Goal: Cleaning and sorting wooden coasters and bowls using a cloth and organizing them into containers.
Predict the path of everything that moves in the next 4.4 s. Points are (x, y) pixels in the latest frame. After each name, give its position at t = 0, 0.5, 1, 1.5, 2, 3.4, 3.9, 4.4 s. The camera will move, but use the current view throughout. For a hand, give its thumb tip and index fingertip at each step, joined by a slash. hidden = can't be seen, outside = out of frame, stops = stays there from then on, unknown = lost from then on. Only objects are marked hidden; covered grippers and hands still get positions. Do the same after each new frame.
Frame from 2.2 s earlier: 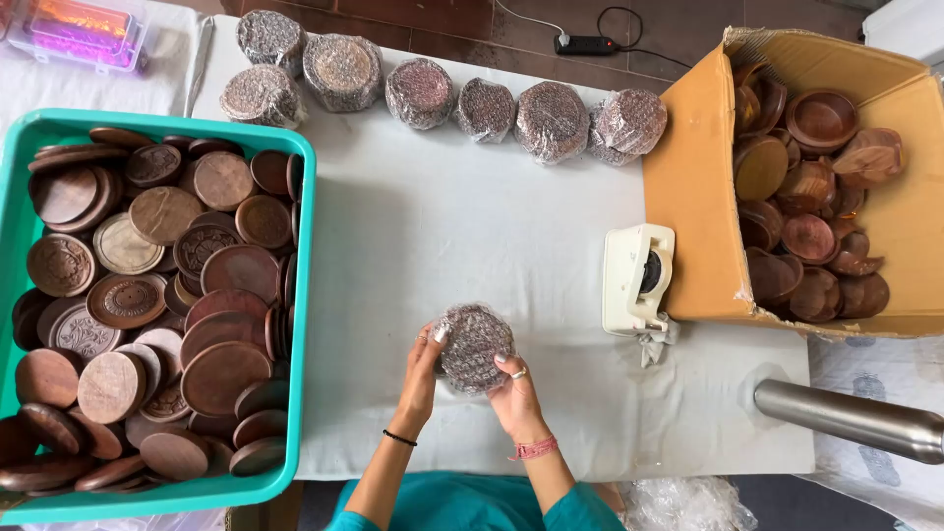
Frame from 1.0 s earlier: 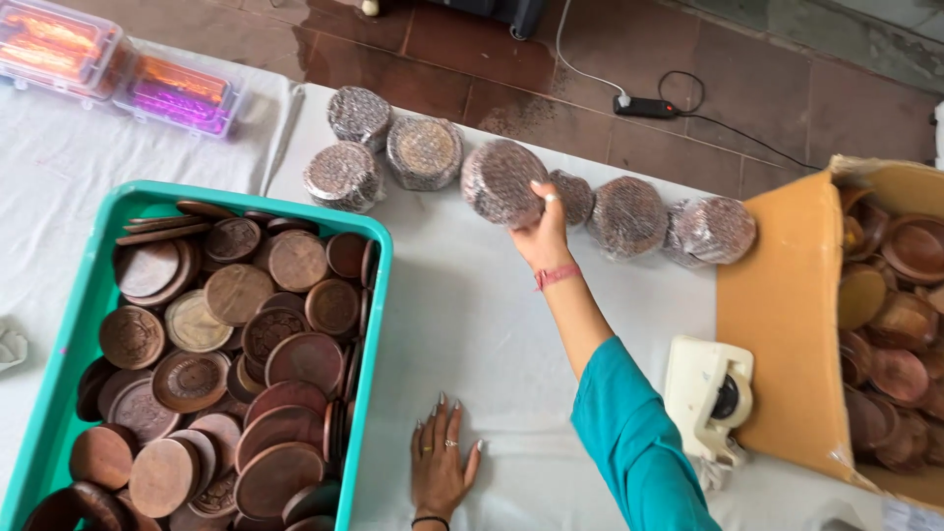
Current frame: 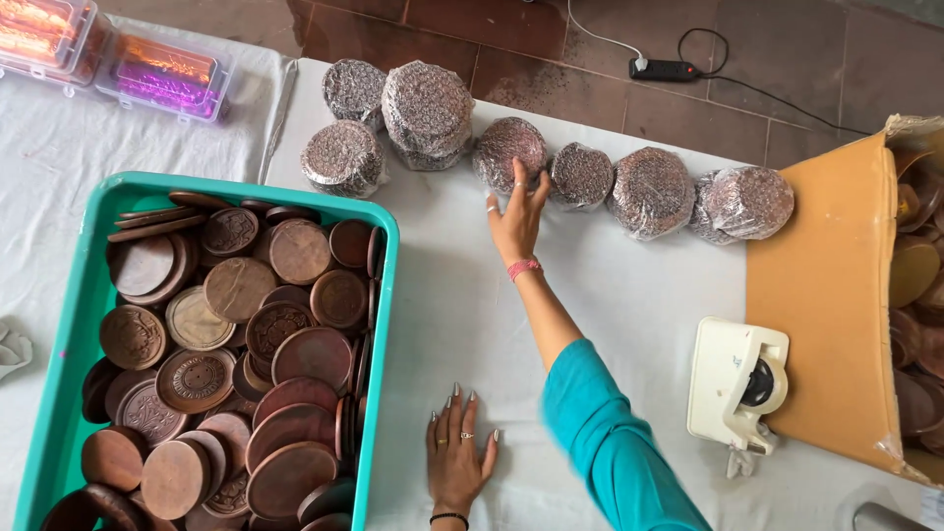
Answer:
small carved wooden bowl: (912, 401) (912, 401) (912, 401) (912, 401) (912, 401) (912, 401) (884, 385) outside
left hand: (492, 433)/(471, 398) (492, 437)/(471, 401) (491, 437)/(470, 400) (492, 437)/(471, 398) (499, 433)/(477, 397) (483, 479)/(462, 447) (502, 489)/(473, 454) (492, 475)/(469, 442)
right hand: (490, 195)/(517, 158) (535, 209)/(577, 179) (573, 198)/(601, 170) (614, 220)/(665, 198) (616, 242)/(684, 225) outside (867, 412)/(877, 404) outside

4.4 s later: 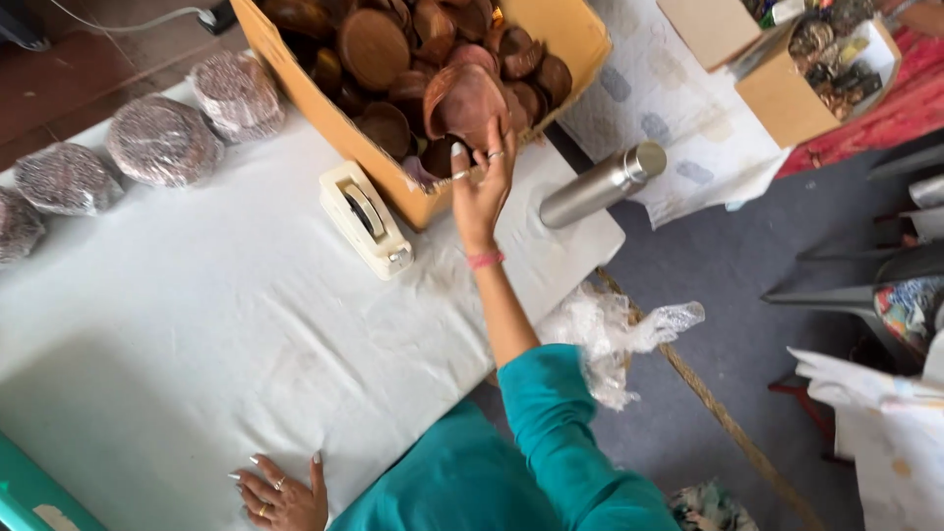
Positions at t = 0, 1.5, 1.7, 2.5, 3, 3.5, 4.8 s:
small carved wooden bowl: (466, 103) (323, 327) (314, 333) (314, 333) (314, 333) (314, 333) (268, 436)
pink cloth: (420, 173) (420, 173) (420, 173) (420, 173) (452, 192) (452, 134) (271, 466)
left hand: (313, 456)/(255, 459) (342, 476)/(287, 450) (343, 474)/(286, 452) (351, 459)/(277, 466) (361, 462)/(285, 473) (364, 456)/(287, 468) (199, 467)/(253, 413)
right hand: (457, 152)/(491, 119) (329, 364)/(347, 323) (343, 374)/(338, 349) (521, 124)/(519, 110) (450, 169)/(443, 165) (469, 79)/(467, 91) (280, 506)/(257, 490)

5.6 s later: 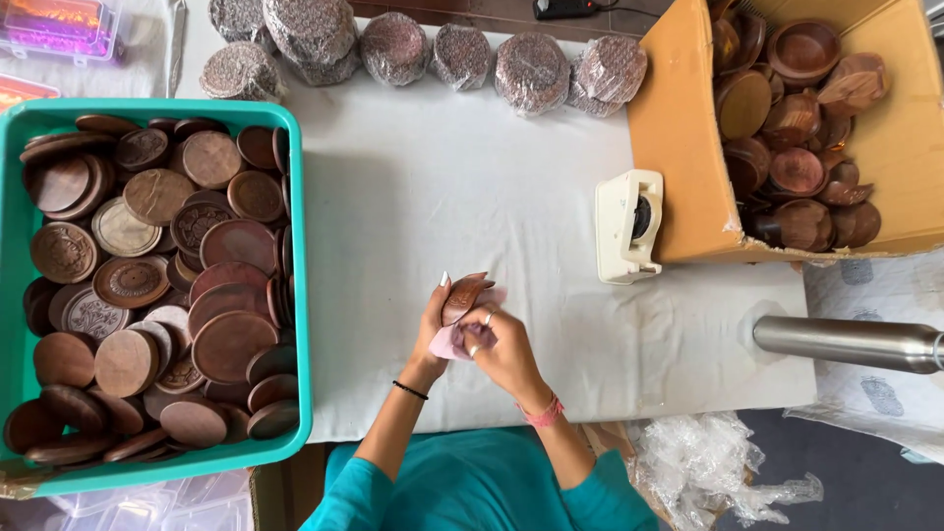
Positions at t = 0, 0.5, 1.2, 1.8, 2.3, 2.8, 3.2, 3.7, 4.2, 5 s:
small carved wooden bowl: (465, 299) (469, 305) hidden hidden (475, 304) (471, 306) (480, 297) (473, 304) (492, 321) (467, 317)
pink cloth: (457, 335) (470, 334) (475, 303) (488, 307) (478, 348) (473, 342) (469, 359) (473, 338) (548, 302) (479, 305)
left hand: (446, 281)/(486, 280) (449, 288)/(487, 283) (473, 309)/(473, 282) (462, 294)/(481, 305) (440, 287)/(479, 283) (448, 288)/(492, 296) (455, 288)/(491, 286) (460, 288)/(493, 288) (473, 292)/(476, 312) (444, 300)/(473, 288)
right hand: (468, 335)/(463, 327) (481, 316)/(475, 307) (472, 307)/(483, 282) (499, 311)/(486, 291) (486, 354)/(479, 348) (483, 344)/(488, 308) (478, 347)/(470, 320) (476, 322)/(476, 316) (545, 293)/(533, 289) (475, 308)/(486, 293)

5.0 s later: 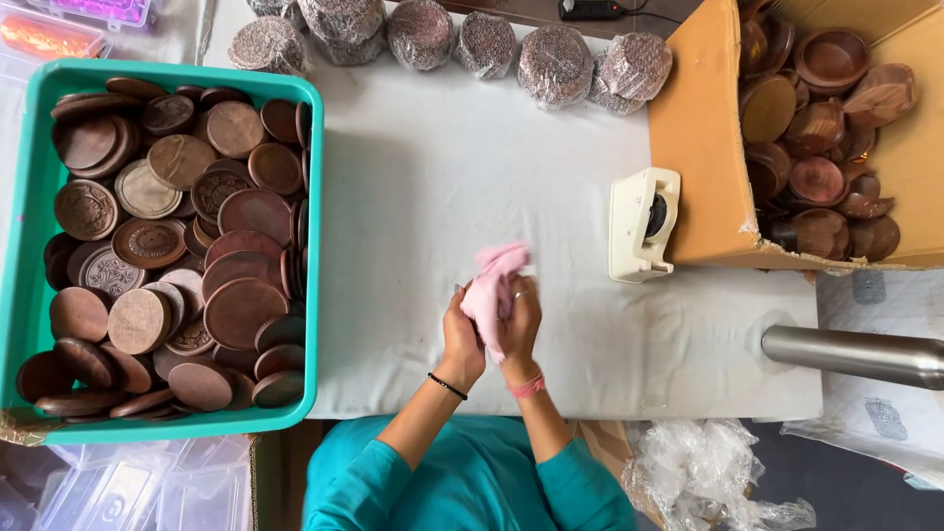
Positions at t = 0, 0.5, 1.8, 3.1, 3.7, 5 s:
small carved wooden bowl: (478, 307) (485, 303) (500, 283) (501, 309) (491, 312) (477, 306)
pink cloth: (493, 294) (521, 294) (486, 326) (491, 364) (536, 312) (508, 295)
left hand: (457, 287)/(487, 277) (460, 277)/(480, 290) (463, 276)/(486, 253) (488, 306)/(498, 271) (476, 280)/(505, 287) (460, 281)/(489, 272)
right hand: (491, 294)/(502, 281) (496, 283)/(492, 264) (469, 333)/(479, 305) (494, 323)/(489, 307) (545, 302)/(548, 294) (504, 330)/(489, 304)

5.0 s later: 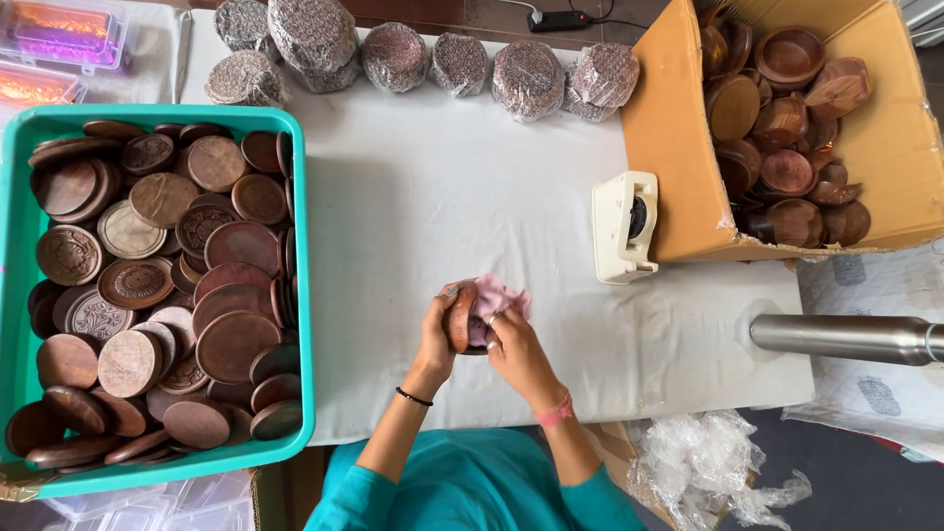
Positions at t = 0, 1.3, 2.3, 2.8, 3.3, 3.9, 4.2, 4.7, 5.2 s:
small carved wooden bowl: (468, 317) (471, 302) (470, 297) (480, 313) (475, 296) (462, 303) (456, 306) (473, 320) (460, 319)
pink cloth: (497, 304) (474, 321) (513, 269) (495, 267) (506, 320) (495, 303) (483, 329) (488, 353) (503, 329)
left hand: (448, 293)/(477, 282) (457, 283)/(486, 294) (457, 286)/(470, 300) (460, 291)/(462, 314) (431, 301)/(468, 288) (455, 298)/(490, 292) (418, 290)/(463, 287) (457, 298)/(488, 283) (435, 294)/(478, 284)
right hand: (496, 339)/(479, 314) (461, 322)/(473, 295) (493, 293)/(489, 267) (507, 275)/(494, 268) (533, 306)/(513, 288) (478, 326)/(483, 298) (477, 352)/(481, 321) (487, 341)/(481, 326) (504, 332)/(498, 319)

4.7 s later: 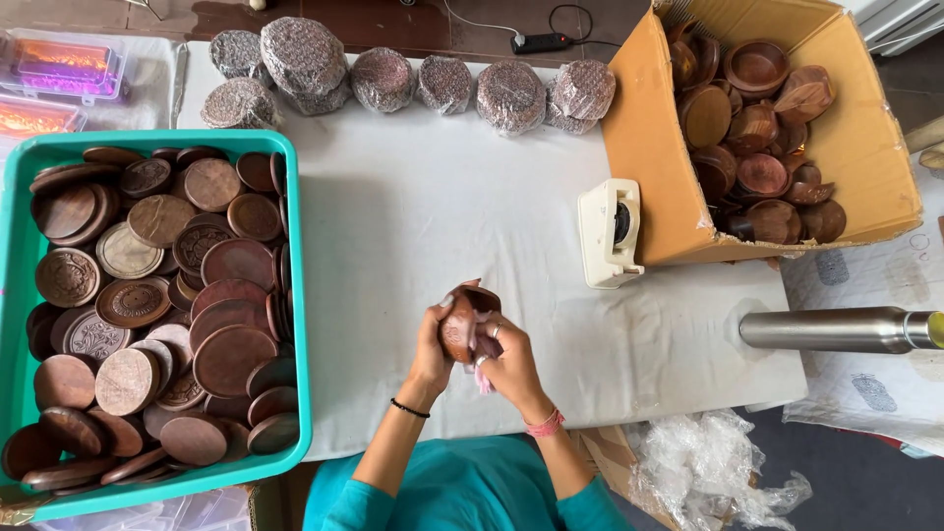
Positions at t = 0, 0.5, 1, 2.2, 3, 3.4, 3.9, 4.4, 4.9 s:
small carved wooden bowl: (468, 323) (454, 322) (479, 336) (465, 288) stops
pink cloth: (482, 354) (496, 330) (498, 301) (539, 369) (518, 362) (494, 377) stops
carved brown wooden coaster: (134, 301) (134, 301) (134, 301) (134, 301) (134, 301) (124, 298) (156, 350) (140, 333) (463, 283)
left hand: (449, 300)/(480, 284) (427, 297)/(470, 286) (461, 318)/(470, 294) (461, 330)/(458, 334) (151, 356)/(143, 354) (129, 306)/(91, 323) (156, 369)/(151, 374) (148, 359)/(144, 358) (449, 293)/(428, 291)
right hand: (480, 342)/(474, 328) (498, 333)/(491, 320) (480, 319)/(485, 303) (545, 357)/(539, 343) (522, 348)/(512, 342) (500, 357)/(492, 352) (507, 359)/(498, 355) (503, 368)/(494, 364) (514, 360)/(499, 356)

